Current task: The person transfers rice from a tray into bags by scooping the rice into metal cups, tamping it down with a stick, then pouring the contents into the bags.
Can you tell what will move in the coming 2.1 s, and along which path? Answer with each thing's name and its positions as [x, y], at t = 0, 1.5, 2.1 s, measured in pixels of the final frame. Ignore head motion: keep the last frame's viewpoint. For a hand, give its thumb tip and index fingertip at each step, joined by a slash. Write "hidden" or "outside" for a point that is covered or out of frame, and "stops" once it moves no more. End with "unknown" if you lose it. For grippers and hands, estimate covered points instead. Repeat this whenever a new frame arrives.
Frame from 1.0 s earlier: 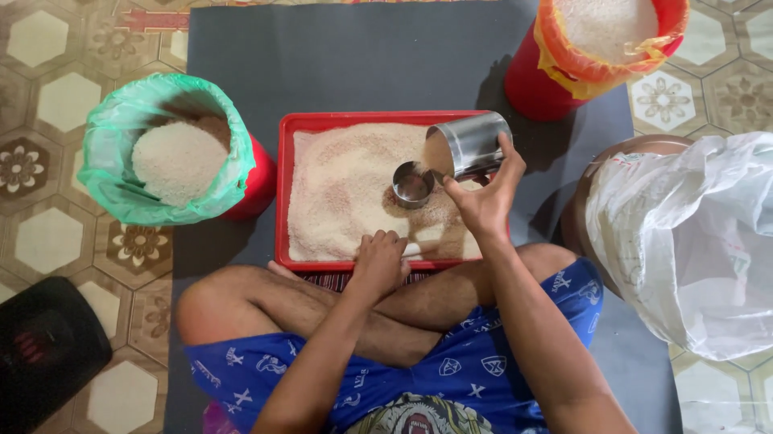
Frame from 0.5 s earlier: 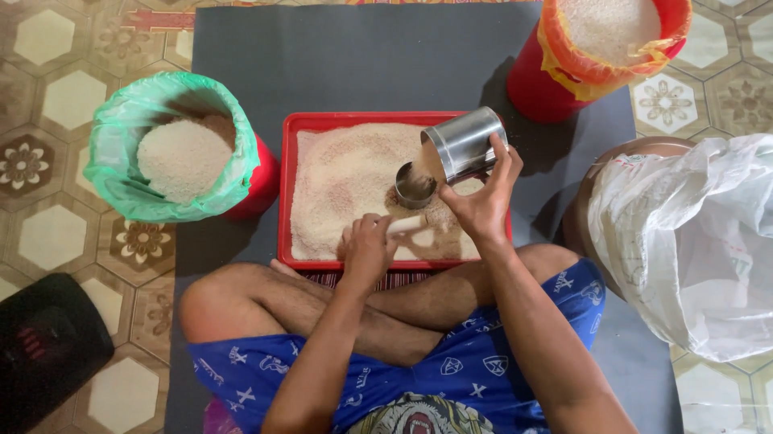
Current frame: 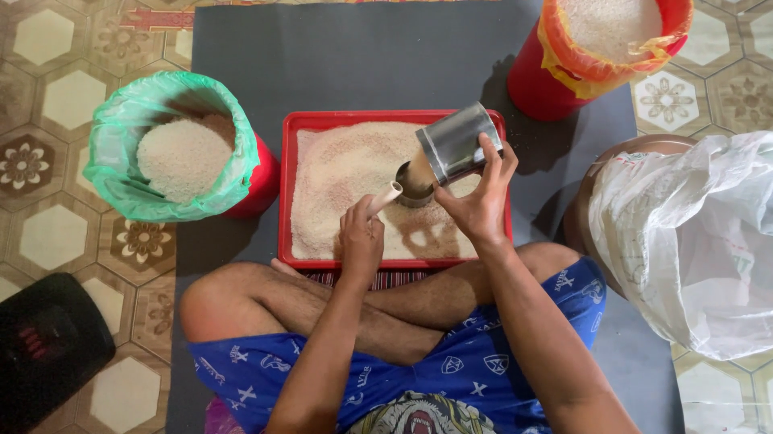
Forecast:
large steel cup: [459, 143] [445, 199] [445, 185]
white tube stick: [380, 201] [349, 192] [331, 186]
left hand: [376, 219]/[374, 196] [352, 214]/[340, 194] [331, 223]/[323, 194]
right hand: [437, 186]/[484, 132] [439, 235]/[451, 181] [431, 218]/[454, 167]

